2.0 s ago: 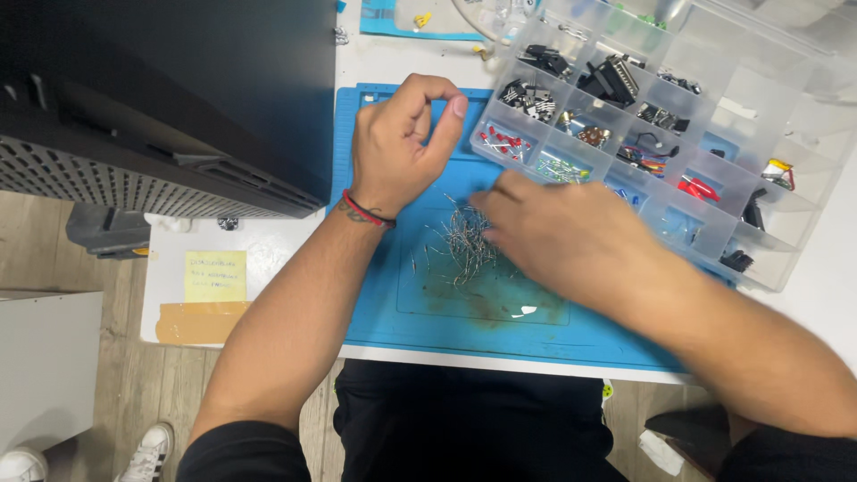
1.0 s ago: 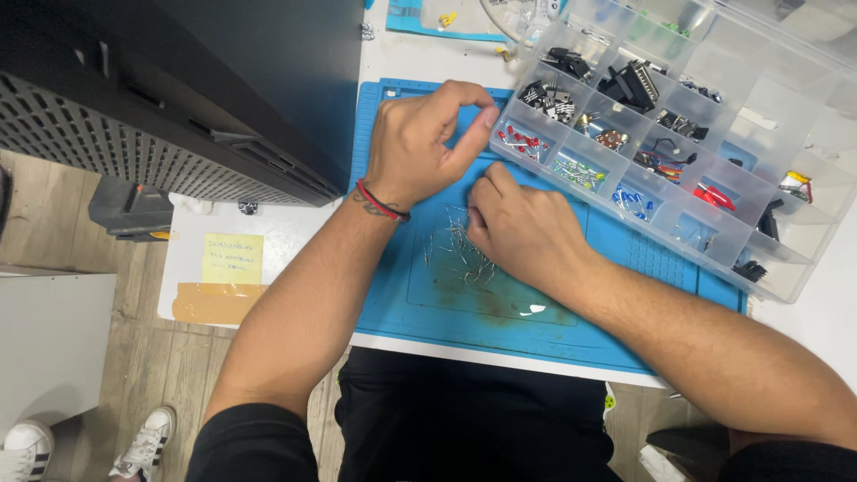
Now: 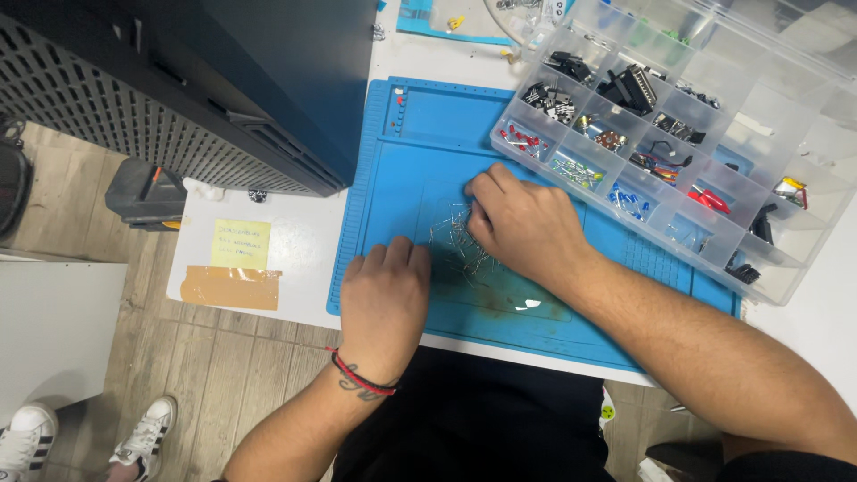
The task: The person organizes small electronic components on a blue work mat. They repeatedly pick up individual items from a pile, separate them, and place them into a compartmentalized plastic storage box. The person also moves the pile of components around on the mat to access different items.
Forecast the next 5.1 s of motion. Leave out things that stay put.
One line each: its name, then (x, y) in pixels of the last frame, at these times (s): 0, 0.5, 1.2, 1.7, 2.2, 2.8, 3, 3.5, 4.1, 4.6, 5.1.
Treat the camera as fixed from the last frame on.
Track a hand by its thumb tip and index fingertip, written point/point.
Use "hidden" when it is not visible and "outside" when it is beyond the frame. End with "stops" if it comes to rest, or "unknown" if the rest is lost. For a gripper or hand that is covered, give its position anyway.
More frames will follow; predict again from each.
small resistor with wire leads: hidden hidden (420, 241) (533, 204) (542, 199) (538, 199) (539, 201) (542, 204) (660, 140) hidden hidden
left hand: (418, 259)/(416, 264) (412, 265)/(413, 268) (398, 246)/(397, 250) (527, 200)/(525, 195) (529, 193)/(537, 189) (529, 197)/(528, 195) (531, 199)/(536, 190) (529, 201)/(543, 200) (521, 191)/(527, 175) (516, 188)/(523, 178) (494, 159)/(500, 146)
right hand: (475, 204)/(484, 202) (481, 202)/(478, 200) (481, 205)/(471, 198) (538, 209)/(540, 202) (545, 197)/(552, 195) (542, 195)/(553, 197) (543, 197)/(552, 199) (545, 200)/(552, 201) (676, 130)/(682, 140) (763, 40)/(778, 30) (612, 161)/(625, 134)

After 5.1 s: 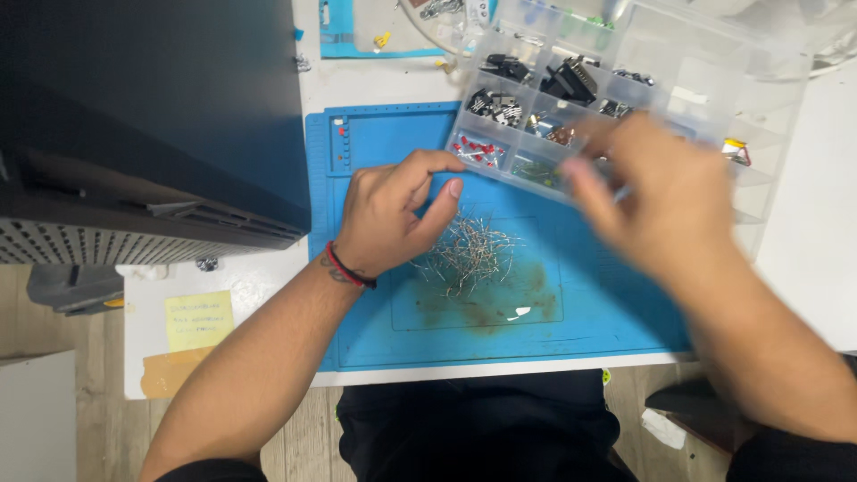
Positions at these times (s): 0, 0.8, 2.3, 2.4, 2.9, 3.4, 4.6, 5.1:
small resistor with wire leads: hidden (493, 236) (513, 234) (513, 231) (516, 229) stops
left hand: (455, 183)/(458, 169) (460, 236)/(450, 244) (511, 240)/(513, 228) (508, 236)/(513, 225) (511, 239)/(516, 224) (505, 232)/(516, 231) stops
right hand: (572, 163)/(579, 134) (520, 227)/(509, 222) (516, 231)/(522, 229) (518, 232)/(524, 230) (518, 227)/(521, 225) (518, 222)/(514, 229) (518, 221)/(518, 222) (516, 221)/(521, 219)

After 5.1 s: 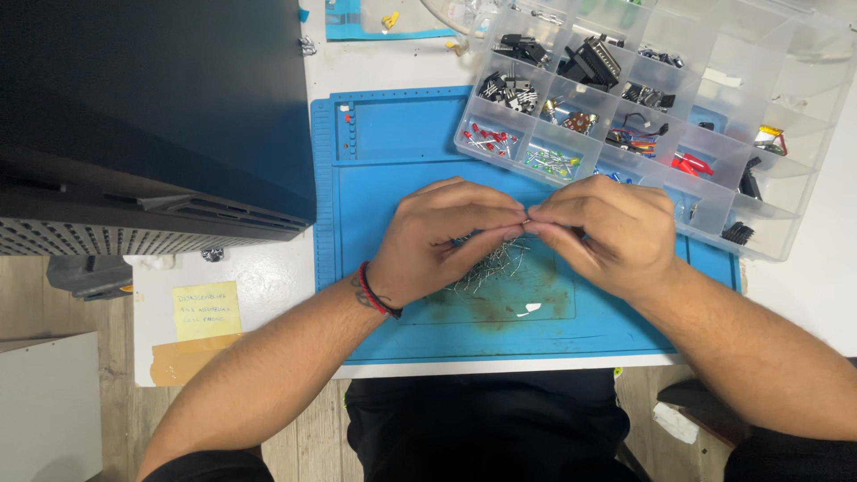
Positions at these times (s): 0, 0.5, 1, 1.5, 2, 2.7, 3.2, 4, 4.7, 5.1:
small resistor with wire leads: (526, 220) (523, 222) (526, 239) (523, 209) outside hidden hidden hidden hidden hidden
left hand: (516, 223)/(532, 223) (511, 224)/(524, 221) (515, 236)/(522, 238) (504, 212)/(509, 209) (501, 208)/(499, 207) (458, 198)/(479, 199) (447, 211)/(461, 208) (459, 206)/(484, 199) (487, 222)/(480, 216) (499, 221)/(493, 224)
right hand: (527, 215)/(533, 213) (530, 211)/(533, 216) (533, 231)/(539, 236) (542, 199)/(544, 204) (765, 3)/(763, 15) (662, 89)/(684, 55) (510, 238)/(504, 213) (491, 233)/(487, 215) (506, 232)/(502, 226) (502, 227)/(506, 217)

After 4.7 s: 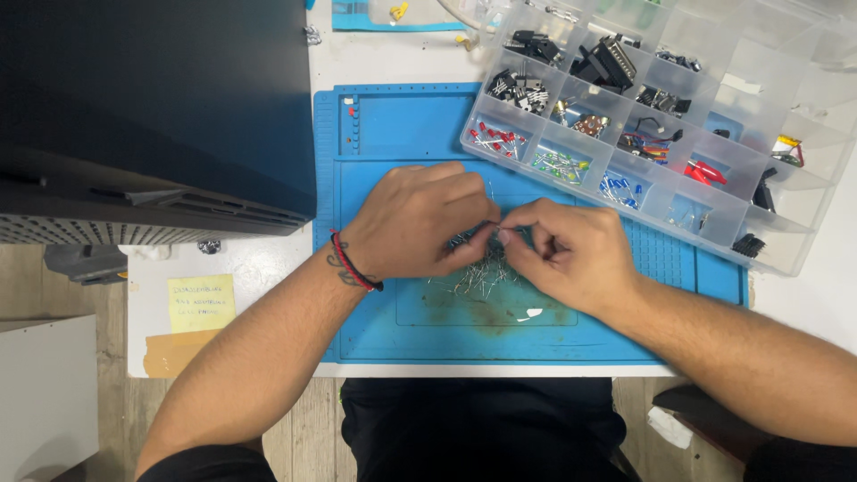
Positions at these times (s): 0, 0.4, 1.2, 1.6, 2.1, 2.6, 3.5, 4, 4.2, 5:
small resistor with wire leads: (497, 228) (511, 226) (518, 215) (516, 221) (524, 219) stops
left hand: (493, 225)/(485, 219) (505, 225)/(499, 228) (510, 215)/(508, 221) (512, 223)/(511, 223) (519, 229)/(536, 223) (510, 221)/(527, 223) (512, 218)/(531, 217) (510, 219)/(529, 220) (510, 221)/(530, 223) (521, 232)/(534, 222)
right hand: (511, 235)/(508, 229) (508, 230)/(512, 220) (530, 216)/(527, 212) (520, 221)/(520, 216) (519, 222)/(525, 216) (526, 217)/(524, 219) (529, 209)/(526, 215) (529, 218)/(525, 215) (532, 215)/(526, 223) (534, 213)/(531, 215)

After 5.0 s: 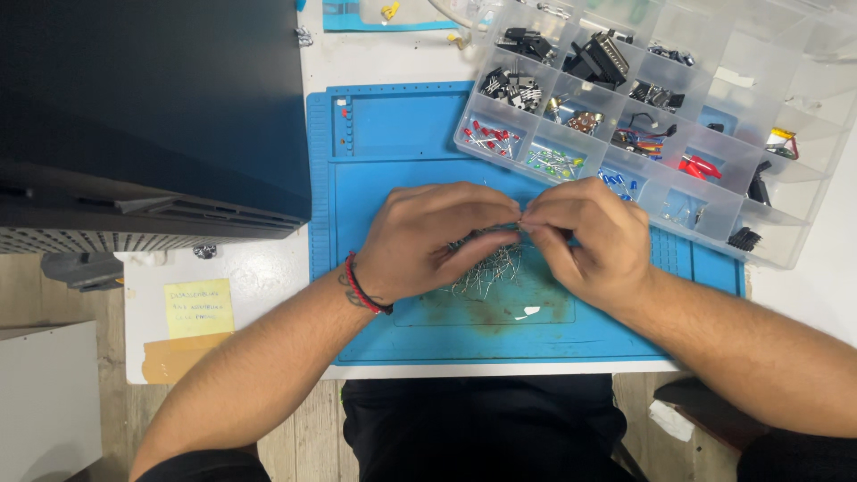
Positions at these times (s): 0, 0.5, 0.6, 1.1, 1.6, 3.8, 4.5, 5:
left hand: (515, 232)/(528, 221) (510, 222)/(523, 215) (509, 220)/(523, 216) (503, 218)/(513, 215) (505, 217)/(517, 211) (466, 210)/(467, 225) (459, 221)/(461, 223) (464, 208)/(458, 224)

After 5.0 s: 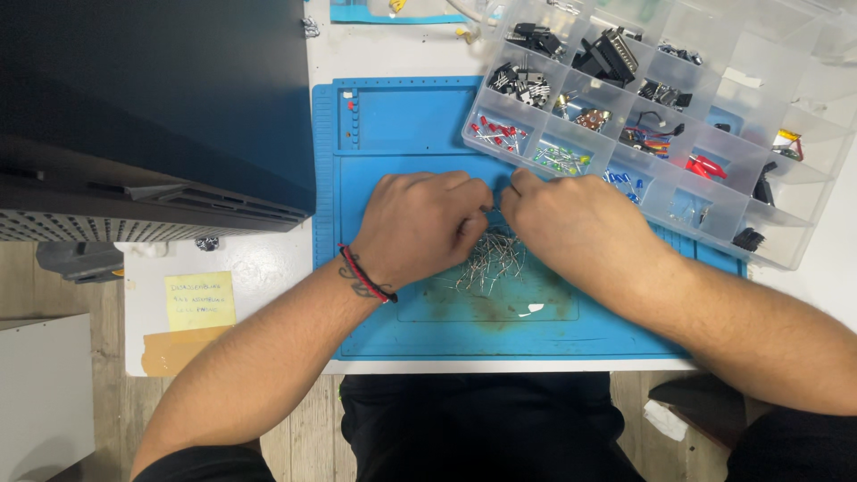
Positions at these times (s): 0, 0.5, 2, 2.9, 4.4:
small resistor with wire leads: hidden (517, 214) (500, 197) (515, 199) hidden
left hand: (472, 203)/(466, 219) (508, 220)/(502, 213) (500, 212)/(496, 190) (492, 213)/(508, 206) (486, 250)/(493, 233)
right hand: (536, 207)/(534, 215) (541, 222)/(553, 218) (514, 185)/(527, 186) (555, 164)/(545, 180) (763, 19)/(804, 0)

